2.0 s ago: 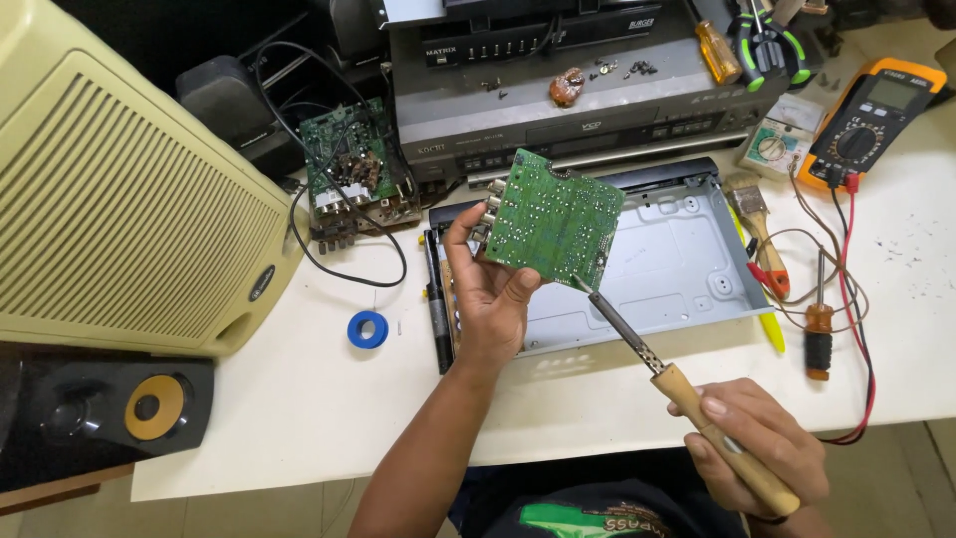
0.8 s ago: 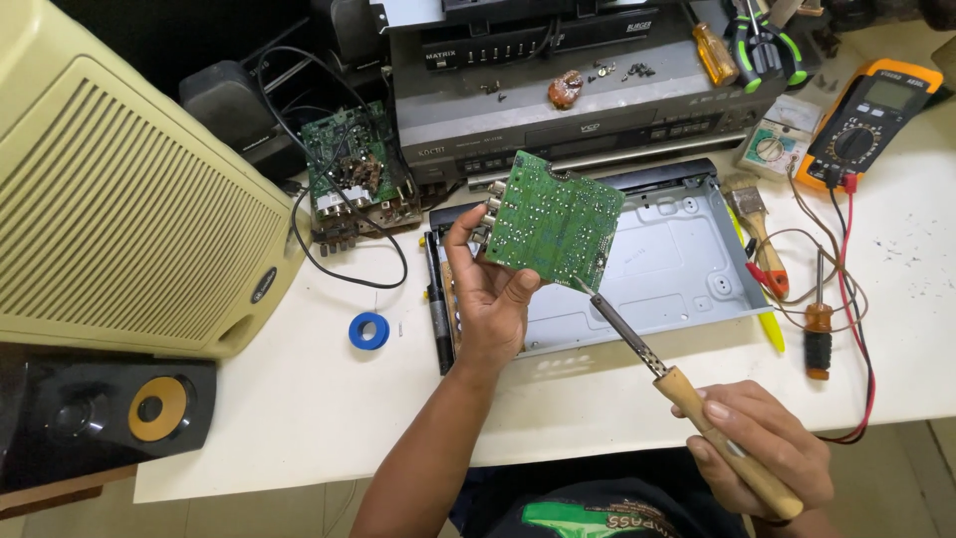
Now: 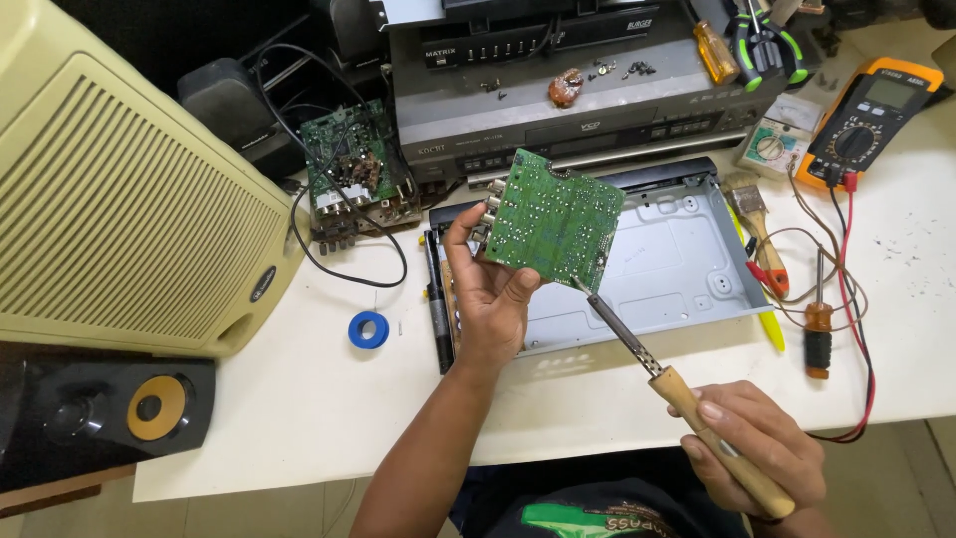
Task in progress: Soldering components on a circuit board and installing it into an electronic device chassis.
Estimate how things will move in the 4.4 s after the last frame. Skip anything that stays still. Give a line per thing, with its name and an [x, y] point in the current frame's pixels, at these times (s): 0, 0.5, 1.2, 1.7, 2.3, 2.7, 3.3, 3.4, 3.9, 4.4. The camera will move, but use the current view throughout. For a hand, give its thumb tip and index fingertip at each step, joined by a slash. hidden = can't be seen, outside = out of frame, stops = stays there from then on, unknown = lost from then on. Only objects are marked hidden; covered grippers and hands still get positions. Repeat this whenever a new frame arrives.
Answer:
wooden-handled soldering iron: [674, 389] [672, 390] [807, 378] [751, 385] [679, 394] stops
right hand: [690, 435]/[710, 414] [690, 439]/[709, 417] [825, 427]/[820, 403] unknown

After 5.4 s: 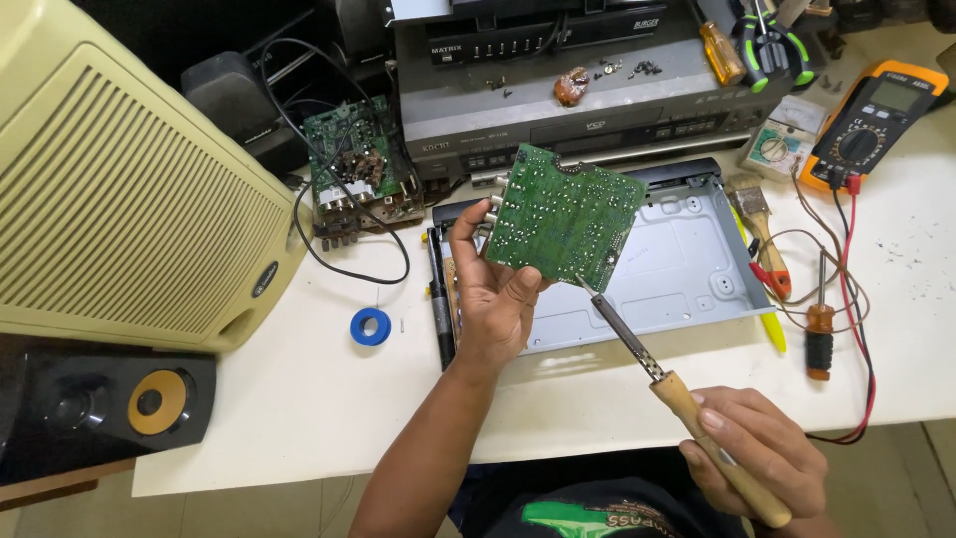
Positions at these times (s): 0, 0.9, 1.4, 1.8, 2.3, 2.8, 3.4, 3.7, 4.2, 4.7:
wooden-handled soldering iron: [674, 393] [672, 396] [830, 399] [773, 400] [704, 400] [677, 389] [743, 355] stops
right hand: [687, 444]/[708, 421] [686, 445]/[706, 423] [836, 458]/[877, 430] unknown

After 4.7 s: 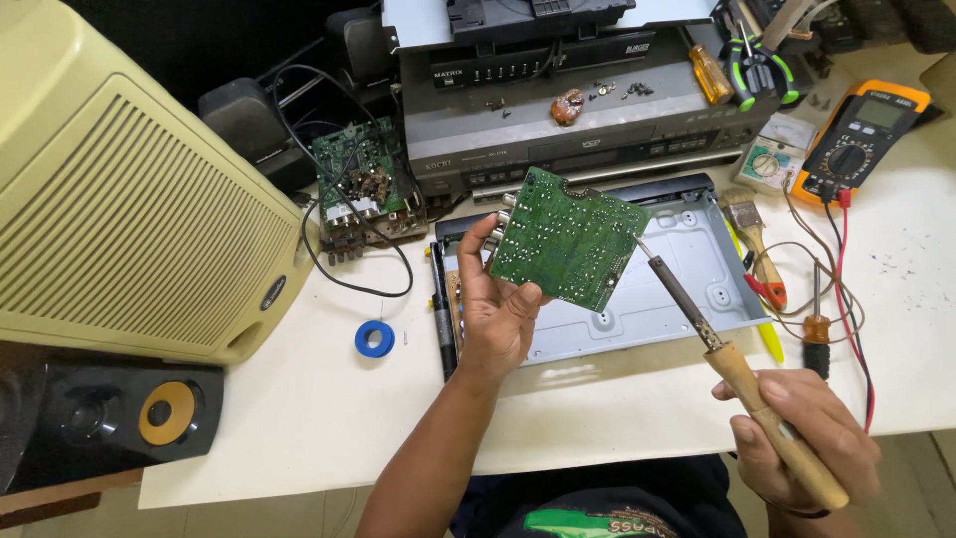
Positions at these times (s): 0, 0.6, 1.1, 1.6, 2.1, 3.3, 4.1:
right hand: [743, 418]/[771, 392] [741, 419]/[768, 396] [743, 421]/[768, 397] [733, 415]/[761, 392] [731, 409]/[759, 385] [721, 407]/[746, 392] [721, 407]/[745, 389]

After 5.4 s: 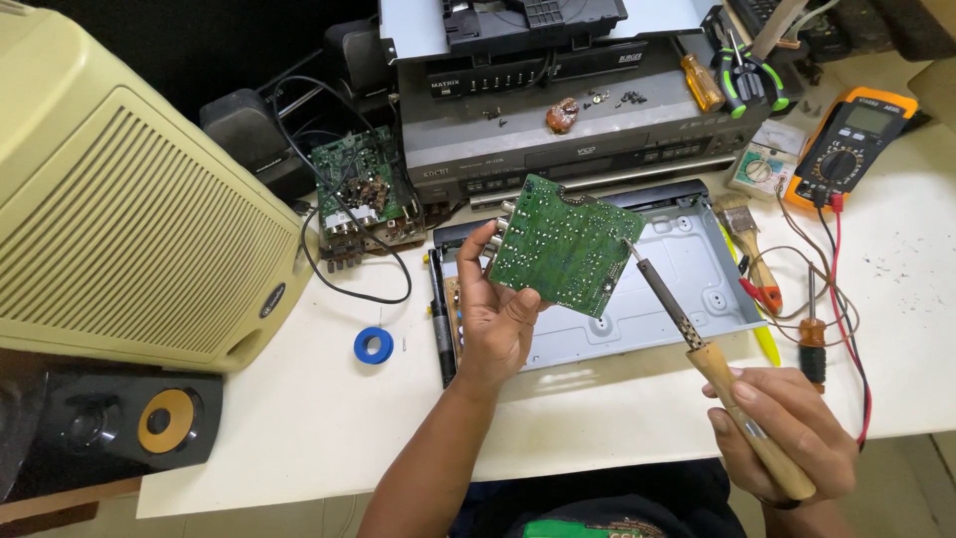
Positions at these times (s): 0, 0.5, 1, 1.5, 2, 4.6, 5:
green circuit board with RCA jacks: [563, 245] [564, 245] [564, 242] [571, 274] [580, 264] [601, 288] [601, 288]
wooden-handled soldering iron: [711, 363] [713, 365] [716, 371] [745, 363] [759, 352] [707, 323] [704, 314]
left hand: [532, 289]/[492, 227] [535, 291]/[493, 228] [534, 288]/[493, 226] [530, 266]/[513, 218] [556, 259]/[535, 216] outside [531, 285]/[527, 254]
right hand: [716, 410]/[741, 394] [719, 412]/[743, 397] [722, 419]/[748, 404] [752, 407]/[776, 386] [766, 398]/[787, 372] [724, 355]/[734, 325] [726, 346]/[734, 321]

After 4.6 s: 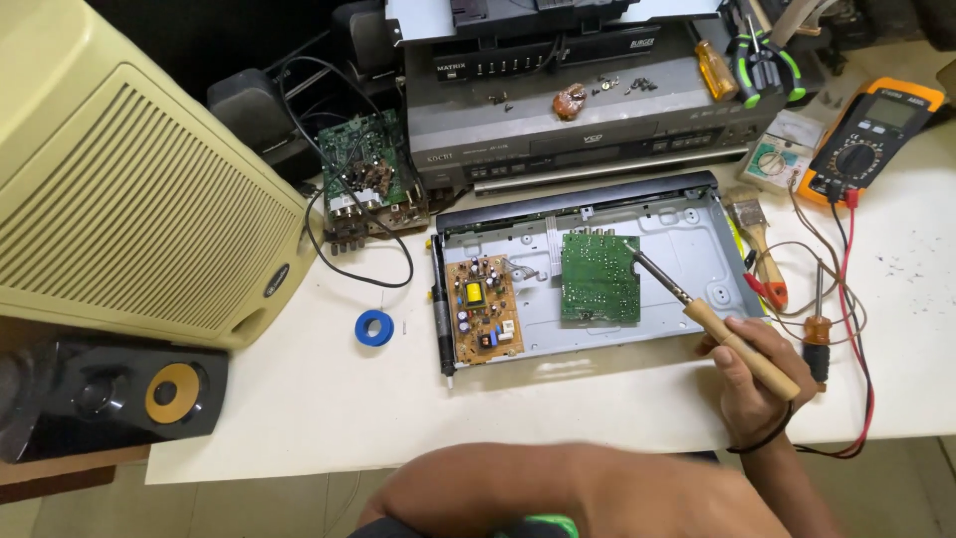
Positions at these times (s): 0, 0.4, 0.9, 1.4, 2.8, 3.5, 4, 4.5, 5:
wooden-handled soldering iron: [705, 315] [703, 306] [699, 303] [700, 302] [684, 294] [680, 293] [683, 276] [665, 283] [663, 285]
blue solder wire spool: [373, 327] [373, 327] [373, 327] [376, 327] [546, 232] [548, 247] [552, 230] [549, 242] [549, 245]
left hand: outside [530, 271]/[526, 240] [527, 275]/[535, 246] [389, 335]/[369, 301] [559, 232]/[561, 231] [559, 244]/[556, 243] [571, 227]/[564, 226] [559, 234]/[555, 237] [560, 237]/[555, 237]
right hand: [720, 348]/[733, 318] [723, 338]/[733, 314] [718, 332]/[728, 304] [719, 331]/[729, 309] [698, 319]/[707, 294] [695, 318]/[702, 297] [702, 300]/[706, 275] [675, 301]/[684, 283] [674, 303]/[686, 283]

